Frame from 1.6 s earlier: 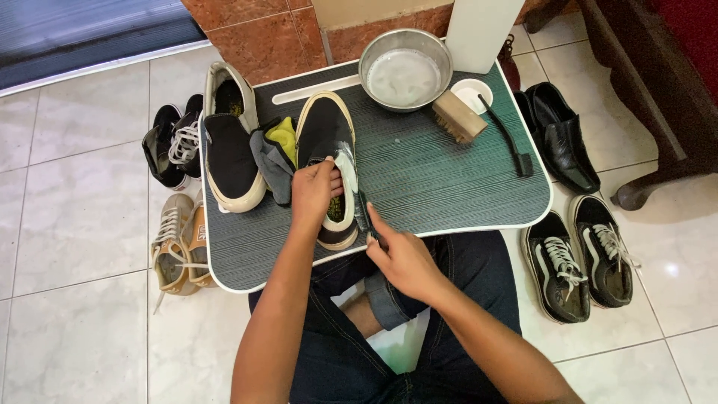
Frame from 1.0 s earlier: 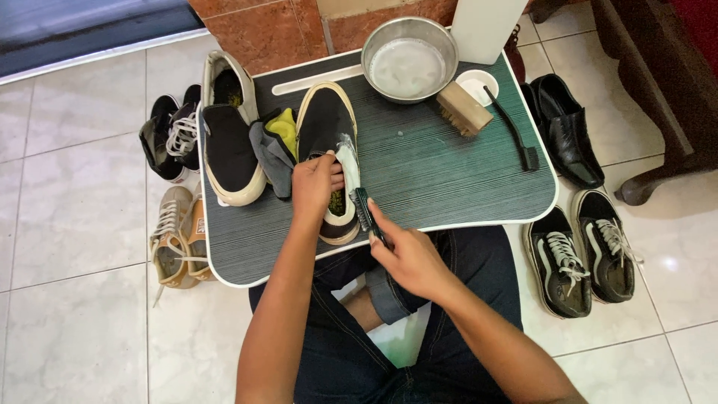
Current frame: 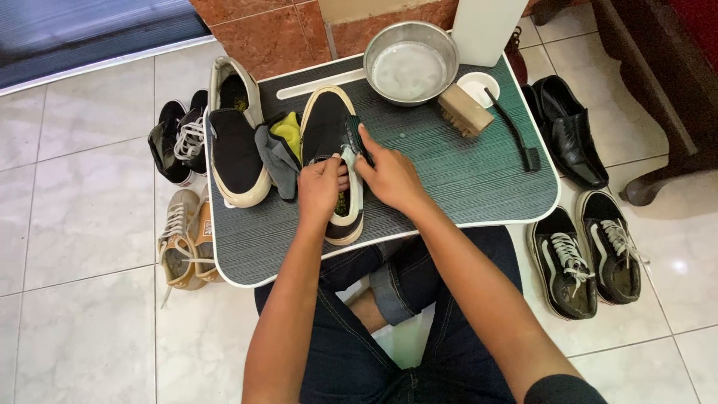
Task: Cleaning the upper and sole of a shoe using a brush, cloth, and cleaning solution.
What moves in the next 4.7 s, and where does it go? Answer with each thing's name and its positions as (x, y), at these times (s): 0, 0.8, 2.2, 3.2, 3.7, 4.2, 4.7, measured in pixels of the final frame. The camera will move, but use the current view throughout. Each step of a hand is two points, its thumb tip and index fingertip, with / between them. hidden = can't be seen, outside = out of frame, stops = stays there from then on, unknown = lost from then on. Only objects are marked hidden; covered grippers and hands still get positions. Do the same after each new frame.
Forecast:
black brush with teal handle: (360, 143) (363, 178) (363, 166) (371, 222) (364, 204) (355, 146) (364, 173)
left hand: (340, 156)/(342, 160) (339, 157)/(342, 160) (337, 156)/(350, 164) (336, 155)/(351, 168) (336, 155)/(349, 170) stops
right hand: (363, 160)/(361, 128) (366, 197)/(364, 161) (368, 186)/(366, 151) (377, 250)/(372, 209) (373, 230)/(366, 188) (361, 169)/(358, 134) (369, 194)/(366, 157)

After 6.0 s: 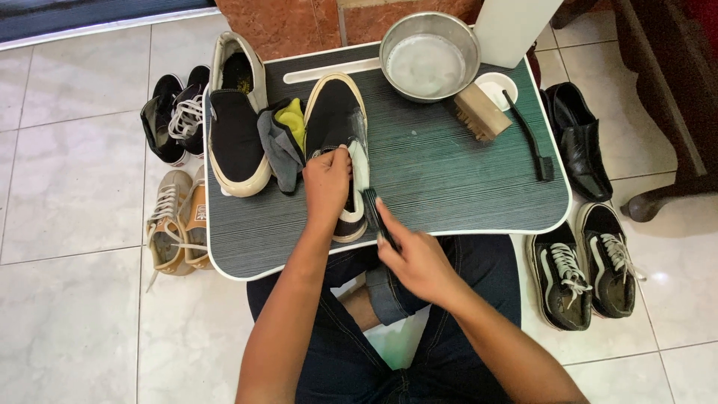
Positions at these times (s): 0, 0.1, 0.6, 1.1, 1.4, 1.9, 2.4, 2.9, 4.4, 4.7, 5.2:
black brush with teal handle: (375, 217) (370, 186) (374, 223) (392, 131) (439, 70) (439, 69) (451, 50) (458, 54) (378, 216) (362, 147) (373, 201)
right hand: (385, 244)/(379, 202) (374, 206)/(374, 167) (387, 252)/(380, 208) (398, 156)/(399, 109) (448, 90)/(449, 67) (446, 75)/(451, 69) (458, 60)/(465, 46) (467, 63)/(472, 58) (387, 242)/(381, 209) (370, 162)/(367, 138) (381, 220)/(378, 191)

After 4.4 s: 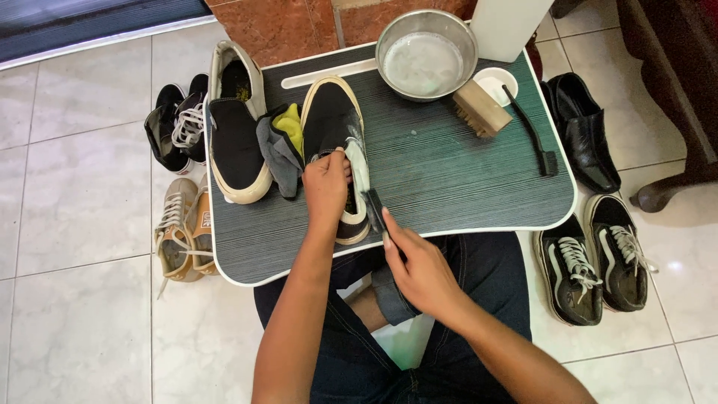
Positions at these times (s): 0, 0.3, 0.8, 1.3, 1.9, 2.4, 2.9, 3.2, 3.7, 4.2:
black brush with teal handle: (378, 218) (360, 149) (373, 203) (377, 216) (369, 186) (358, 131) (371, 174) (366, 160) (359, 129) (370, 187)
right hand: (387, 244)/(381, 210) (369, 164)/(365, 139) (381, 222)/(377, 192) (384, 242)/(380, 208) (378, 204)/(375, 172) (370, 143)/(366, 121) (378, 193)/(377, 163) (374, 182)/(372, 151) (371, 142)/(367, 119) (380, 204)/(378, 176)

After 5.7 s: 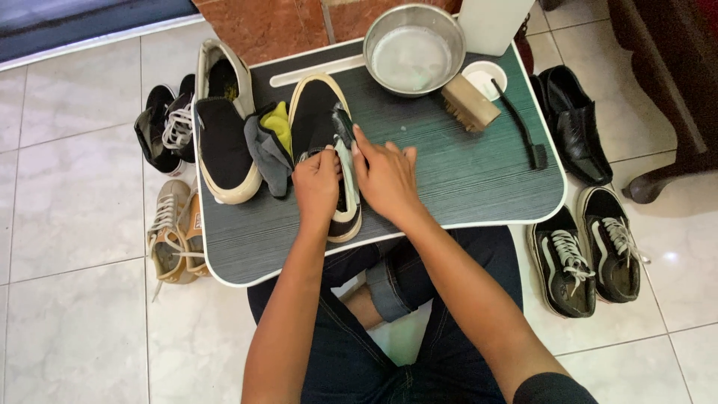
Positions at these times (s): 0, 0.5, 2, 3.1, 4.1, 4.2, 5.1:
black brush with teal handle: (347, 134) (362, 198) (433, 140) stops
grey and yellow cloth: (269, 146) (269, 146) (271, 143) (432, 191) (390, 136) stops
left hand: (330, 149)/(343, 169) (332, 149)/(342, 173) (334, 152)/(343, 170) (338, 148)/(351, 158) stops
right hand: (355, 150)/(353, 129) (374, 217)/(370, 189) (268, 153)/(283, 134) (470, 131)/(473, 124) (344, 127)/(338, 120) (348, 133)/(337, 128) (339, 133)/(341, 109)

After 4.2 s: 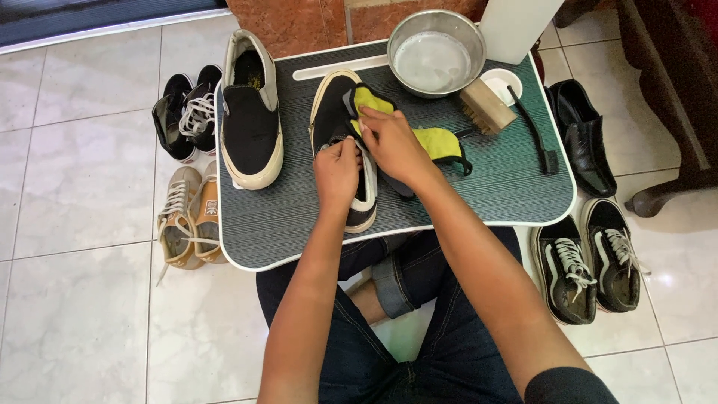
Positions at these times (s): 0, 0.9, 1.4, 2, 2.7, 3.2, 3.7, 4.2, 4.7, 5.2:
grey and yellow cloth: (404, 137) (403, 135) (411, 167) (471, 111) (416, 124) (407, 158) (435, 163) (388, 120) (380, 181) (385, 129)
right hand: (362, 127)/(351, 122) (355, 126)/(357, 103) (374, 161)/(368, 145) (511, 85)/(488, 73) (449, 99)/(431, 102) (404, 136)/(403, 136) (444, 132)/(437, 133) (402, 79)/(391, 87) (384, 187)/(374, 185) (392, 96)/(383, 86)

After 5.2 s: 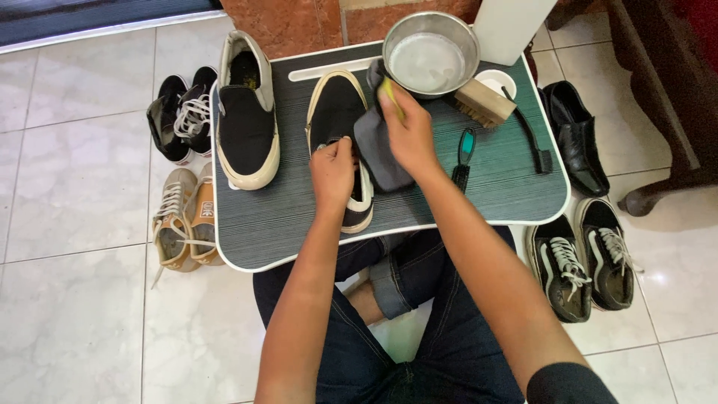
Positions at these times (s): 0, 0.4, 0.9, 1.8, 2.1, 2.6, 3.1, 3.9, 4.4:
grey and yellow cloth: (380, 130) (382, 168) (404, 199) (376, 217) (405, 153) (386, 176) (379, 216) (390, 168) (386, 223)
right hand: (387, 98)/(378, 87) (375, 151)/(366, 141) (423, 167)/(413, 175) (381, 207)/(368, 217) (424, 116)/(406, 121) (373, 164)/(364, 150) (380, 219)/(366, 209) (369, 158)/(360, 140) (385, 213)/(368, 215)

